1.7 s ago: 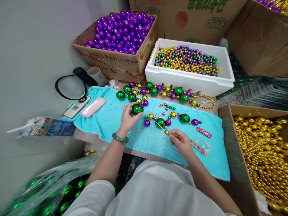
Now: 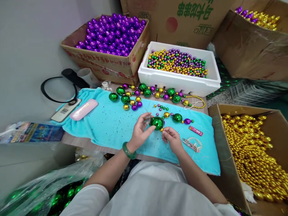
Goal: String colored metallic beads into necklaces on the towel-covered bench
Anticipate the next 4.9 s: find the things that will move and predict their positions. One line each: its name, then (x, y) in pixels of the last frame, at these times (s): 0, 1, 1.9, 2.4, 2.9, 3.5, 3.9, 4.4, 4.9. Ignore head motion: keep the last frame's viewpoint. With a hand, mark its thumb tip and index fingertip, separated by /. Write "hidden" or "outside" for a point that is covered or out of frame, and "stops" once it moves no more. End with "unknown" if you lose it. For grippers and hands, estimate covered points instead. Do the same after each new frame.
large green bead: (157, 124) (170, 142) (156, 140) (137, 130) (127, 122) (128, 119) (127, 122) stops
long threading needle: hidden hidden (222, 115) (193, 121) (176, 124) (179, 118) (174, 120) (174, 122) (167, 122)
left hand: (154, 125)/(150, 114) (172, 135)/(174, 131) (159, 143)/(159, 144) (137, 136)/(143, 135) (129, 129)/(133, 122) (134, 129)/(134, 119) (121, 107)/(122, 104) (156, 110)/(156, 111) (158, 104)/(161, 103)
right hand: (162, 131)/(163, 133) (175, 125)/(172, 127) (223, 129)/(219, 130) (191, 132)/(190, 133) (178, 134)/(177, 135) (182, 131)/(180, 132) (176, 132)/(175, 132) (177, 131)/(175, 132) (175, 131)/(173, 131)

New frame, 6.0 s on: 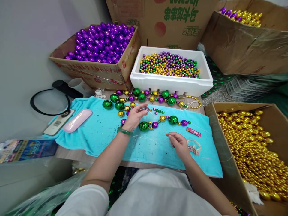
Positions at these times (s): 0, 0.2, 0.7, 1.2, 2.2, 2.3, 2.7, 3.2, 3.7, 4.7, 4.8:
long threading needle: (160, 127) (159, 127) (161, 125) (162, 126) (150, 130) (151, 130) (150, 129) (156, 129) (166, 124) stops
small purple bead: (147, 109) (146, 110) (165, 129) (166, 131) (158, 135) (158, 135) (158, 136) (159, 133) (169, 129) stops
medium gold bead: (121, 114) (121, 114) (121, 114) (121, 114) (133, 116) (134, 116) (135, 116) (152, 125) (166, 123) (165, 125) (164, 125)
left hand: (148, 111)/(147, 105) (148, 113)/(147, 105) (145, 116)/(147, 112) (119, 113)/(119, 111) (131, 113)/(131, 113) (132, 113)/(131, 114) (136, 117)/(131, 111) (154, 128)/(148, 115) (148, 107)/(149, 106) (151, 103)/(154, 103) (150, 104)/(153, 104)
right hand: (168, 135)/(166, 136) (168, 136)/(166, 137) (168, 134)/(167, 135) (168, 134)/(167, 135) (160, 138)/(159, 140) (160, 138)/(159, 140) (160, 138)/(160, 140) (161, 136)/(161, 138) (170, 131)/(170, 133) (172, 133)/(171, 135) (171, 133)/(170, 135)

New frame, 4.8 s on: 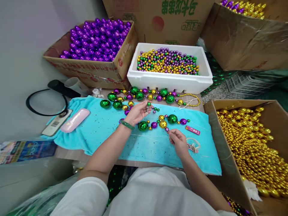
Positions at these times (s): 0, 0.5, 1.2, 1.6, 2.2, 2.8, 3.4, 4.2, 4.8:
long threading needle: (163, 124) (162, 124) (165, 124) (163, 125) (157, 128) (157, 127) (157, 127) (157, 129) (154, 122)
small purple bead: (167, 130) (166, 130) (169, 129) (167, 130) (163, 133) (163, 132) (164, 132) (164, 137) hidden
medium gold bead: (163, 124) (162, 124) (165, 124) (163, 125) (157, 128) (159, 128) (159, 128) (160, 133) (160, 136)
small green bead: (149, 104) (148, 105) (162, 118) (159, 119) (153, 123) (154, 123) (155, 123) (157, 128) hidden
medium purple bead: (127, 112) (127, 112) (128, 108) (126, 107) (139, 110) (138, 110) (144, 114) (152, 123) (157, 144)
left hand: (148, 103)/(151, 102) (149, 106)/(147, 101) (133, 111)/(130, 111) (131, 110)/(129, 106) (136, 107)/(138, 108) (135, 106)/(139, 107) (143, 114)/(144, 108) (151, 118)/(155, 116) (154, 113)/(160, 111)
right hand: (169, 132)/(169, 134) (168, 132)/(168, 134) (169, 131)/(170, 133) (168, 132)/(168, 134) (164, 135)/(165, 137) (165, 134)/(166, 137) (165, 134)/(166, 136) (163, 139)/(164, 140) (159, 136)/(159, 136)

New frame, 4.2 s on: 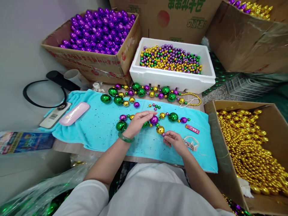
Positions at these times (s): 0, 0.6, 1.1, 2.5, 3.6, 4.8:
long threading needle: (158, 126) (157, 118) (167, 114) hidden (170, 119) (161, 121)
small purple bead: (164, 134) hidden hidden (131, 130) stops
medium gold bead: (160, 130) (160, 133) (161, 136) (136, 131) stops
small green bead: (157, 125) hidden hidden (143, 131) stops
medium purple bead: (154, 120) (158, 140) (165, 138) (148, 132) stops
left hand: (153, 115)/(157, 113) (158, 108)/(164, 108) (173, 142)/(174, 130) (121, 135)/(125, 125) (151, 106)/(152, 105) (147, 104)/(147, 104)
right hand: (163, 136)/(164, 137) (161, 132)/(160, 132) (171, 129)/(169, 129) (186, 128)/(187, 128) (175, 128)/(174, 127) (168, 129)/(166, 130)

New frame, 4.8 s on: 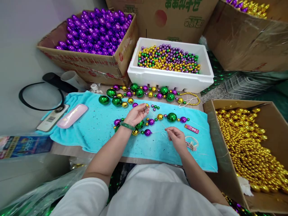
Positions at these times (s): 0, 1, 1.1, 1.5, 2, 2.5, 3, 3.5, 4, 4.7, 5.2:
large green bead: (117, 101) (118, 100) (118, 100) (116, 102) (132, 110) (135, 111) (144, 115) (146, 118) (153, 124) (162, 135) (162, 135)
long threading needle: (160, 122) (166, 118) (166, 119) (163, 120) (153, 125) (153, 125) (157, 126) (158, 128) (161, 129) (162, 106) (169, 119)
small gold bead: (147, 106) (169, 124) (169, 125) (166, 126) (160, 131) (160, 131) (161, 130) (163, 131) (163, 131) (155, 134) (155, 134)
left hand: (146, 105)/(146, 105) (122, 98)/(122, 95) (120, 100)/(119, 97) (122, 108)/(118, 97) (127, 107)/(134, 108) (131, 109)/(138, 110) (140, 114)/(143, 111) (141, 117)/(146, 110) (150, 124)/(153, 116) (166, 105)/(169, 108) (154, 106)/(158, 105)
right hand: (167, 130)/(165, 131) (170, 127)/(169, 128) (170, 127)/(169, 129) (168, 129)/(167, 130) (162, 133)/(161, 134) (162, 134)/(162, 135) (164, 133)/(164, 134) (165, 134)/(164, 135) (165, 133)/(165, 134) (166, 128)/(165, 127) (173, 128)/(171, 126)

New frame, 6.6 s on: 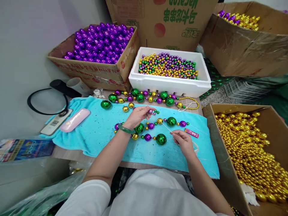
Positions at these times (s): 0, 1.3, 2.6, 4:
long threading needle: (166, 127) (159, 126) (168, 124) (164, 125)
small purple bead: (151, 112) (164, 132) (171, 129) (168, 130)
medium gold bead: (126, 109) (138, 110) (168, 124) (165, 125)
left hand: (150, 105)/(155, 110) (136, 106)/(140, 107) (156, 111)/(159, 110) (150, 109)/(153, 103)
right hand: (172, 134)/(171, 134) (166, 136)/(165, 136) (173, 132)/(172, 133) (170, 133)/(170, 135)

